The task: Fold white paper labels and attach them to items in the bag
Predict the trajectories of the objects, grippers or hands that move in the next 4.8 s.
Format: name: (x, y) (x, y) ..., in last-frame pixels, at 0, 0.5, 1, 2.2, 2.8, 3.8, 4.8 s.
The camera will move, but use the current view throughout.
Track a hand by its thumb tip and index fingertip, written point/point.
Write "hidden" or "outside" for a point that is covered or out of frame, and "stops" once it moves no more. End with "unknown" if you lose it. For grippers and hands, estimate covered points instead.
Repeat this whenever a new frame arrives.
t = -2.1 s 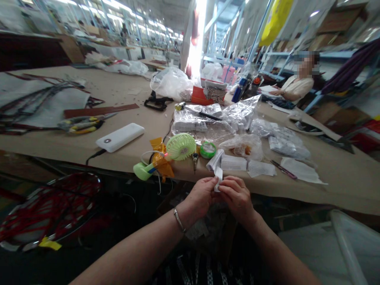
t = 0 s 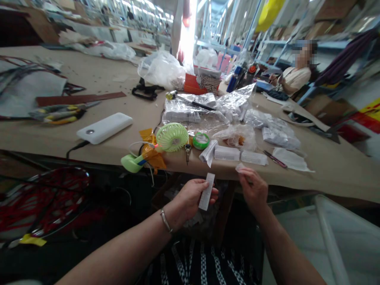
white paper label: (207, 191) (203, 190) (202, 194) (198, 207) (198, 213) (188, 205) (186, 169)
white paper label: (240, 168) (200, 204) hidden hidden hidden hidden hidden
left hand: (211, 183)/(213, 185) (208, 186)/(207, 188) (207, 186)/(210, 188) (206, 197)/(207, 201) (209, 203)/(210, 206) (196, 192)/(199, 198) (183, 170)/(188, 174)
right hand: (240, 177)/(236, 175) (206, 204)/(200, 204) (212, 199)/(210, 191) (205, 195)/(201, 187) (205, 205)/(198, 198) (197, 188)/(197, 189) (189, 170)/(189, 173)

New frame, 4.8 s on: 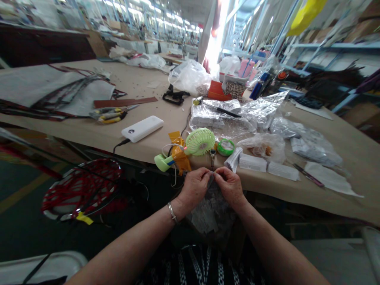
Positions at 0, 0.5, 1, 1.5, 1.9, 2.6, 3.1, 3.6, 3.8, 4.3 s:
white paper label: (213, 173) (213, 171) (212, 183) hidden hidden hidden hidden hidden hidden hidden
left hand: (210, 174)/(214, 178) (210, 171)/(213, 176) (209, 182)/(212, 185) (186, 224)/(190, 223) (180, 257)/(182, 261) (185, 268)/(187, 261) (200, 256)/(207, 254) (206, 230)/(210, 232) (205, 230)/(209, 231) (216, 219)/(219, 224)
right hand: (215, 174)/(215, 177) (216, 172)/(215, 175) (216, 184)/(215, 186) (228, 220)/(224, 215) (226, 245)/(220, 243) (226, 244)/(223, 243) (225, 237)/(222, 239) (230, 160)/(230, 147) (230, 154)/(230, 144) (235, 177)/(234, 167)

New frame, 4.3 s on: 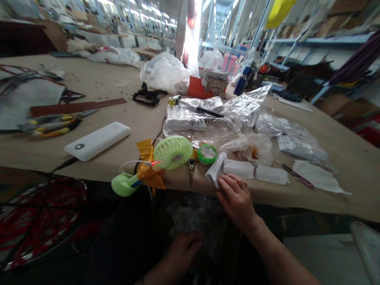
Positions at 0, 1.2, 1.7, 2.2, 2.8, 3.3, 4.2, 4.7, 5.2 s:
white paper label: hidden (213, 212) (217, 213) (216, 213) (213, 218) (211, 216) (211, 231) (206, 240) (208, 253)
white paper label: hidden hidden (233, 196) (214, 230) hidden hidden hidden hidden hidden
white paper label: hidden hidden hidden hidden (266, 186) (208, 237) hidden hidden hidden
left hand: (201, 244)/(206, 248) (217, 202)/(218, 204) (224, 205)/(224, 205) (222, 206)/(222, 207) (217, 207)/(217, 210) (221, 211)/(219, 212) (216, 216)/(220, 221) (216, 230)/(219, 234) (219, 241)/(221, 247)
right hand: (220, 191)/(217, 180) (235, 187)/(232, 177) (238, 205)/(232, 205) (226, 222)/(219, 217) (270, 193)/(266, 189) (216, 232)/(208, 234) (218, 209)/(219, 211) (213, 221)/(209, 211) (218, 240)/(208, 232)

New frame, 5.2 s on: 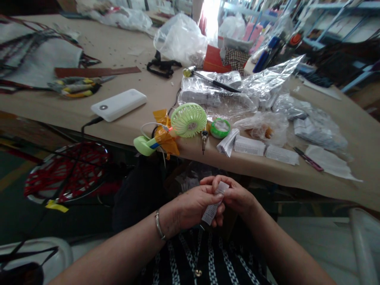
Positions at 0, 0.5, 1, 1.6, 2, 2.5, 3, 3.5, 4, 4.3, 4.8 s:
white paper label: (214, 203) (209, 196) (199, 192) (200, 164) (201, 159) (202, 157) (201, 167) hidden hidden hidden hidden
white paper label: hidden hidden hidden hidden hidden hidden hidden hidden (222, 170) (217, 178) (219, 180)
left hand: (225, 196)/(226, 201) (219, 188)/(219, 195) (209, 181)/(209, 189) (201, 166)/(205, 169) (199, 159)/(203, 164) (200, 157)/(203, 164) (199, 165)/(203, 171) (204, 182)/(208, 182) (228, 166)/(229, 170) (224, 170)/(225, 172) (225, 171)/(228, 173)
right hand: (226, 193)/(215, 190) (217, 186)/(212, 174) (210, 177)/(209, 174) (205, 163)/(205, 165) (205, 159)/(205, 161) (206, 157)/(205, 160) (212, 169)/(211, 169) (231, 159)/(226, 152) (228, 185)/(220, 181) (238, 164)/(241, 150) (245, 168)/(240, 168)

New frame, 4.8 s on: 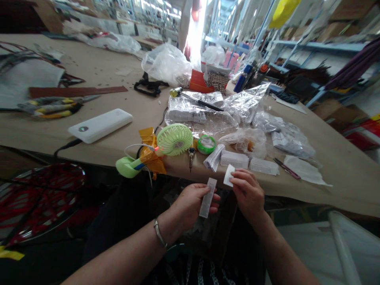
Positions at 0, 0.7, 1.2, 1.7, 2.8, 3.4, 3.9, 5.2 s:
white paper label: (208, 198) (208, 198) (206, 202) (208, 202) (203, 200) (204, 207) (203, 207) (191, 182)
white paper label: (229, 176) (206, 214) hidden hidden hidden hidden hidden hidden
white paper label: hidden hidden hidden (254, 176) (199, 215) hidden hidden hidden
left hand: (213, 188)/(216, 190) (215, 192)/(215, 192) (213, 194)/(214, 195) (213, 193)/(216, 195) (209, 194)/(210, 196) (210, 195)/(213, 202) (207, 197)/(212, 201) (190, 185)/(194, 186)
right hand: (232, 184)/(227, 184) (220, 204)/(214, 198) (255, 181)/(254, 171) (253, 190)/(250, 186) (208, 215)/(204, 208) (209, 194)/(205, 183) (208, 194)/(205, 181) (194, 181)/(195, 183)

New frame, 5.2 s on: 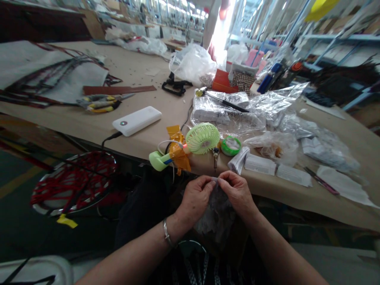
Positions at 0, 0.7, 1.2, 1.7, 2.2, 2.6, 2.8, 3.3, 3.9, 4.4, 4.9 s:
white paper label: (216, 181) (215, 174) (215, 173) hidden hidden hidden hidden hidden hidden hidden hidden
white paper label: hidden hidden hidden hidden (242, 169) (236, 189) (232, 196) (233, 199) (237, 202) (235, 205) (233, 204)
white paper label: hidden hidden hidden hidden hidden hidden hidden (260, 176) (235, 216) hidden hidden
left hand: (215, 183)/(218, 185) (213, 175)/(216, 178) (213, 173)/(216, 178) (211, 185)/(213, 180) (226, 191)/(228, 197) (242, 184)/(243, 188) (239, 189)/(241, 191) (238, 189)/(241, 193) (246, 198)/(248, 199) (242, 197)/(245, 201) (242, 197)/(245, 202)
right hand: (219, 180)/(220, 183) (218, 175)/(218, 177) (218, 175)/(217, 177) (241, 177)/(239, 167) (250, 178)/(243, 173) (242, 205)/(236, 201) (250, 185)/(253, 171) (261, 185)/(255, 182) (242, 214)/(236, 215) (281, 189)/(283, 179) (263, 205)/(260, 203)

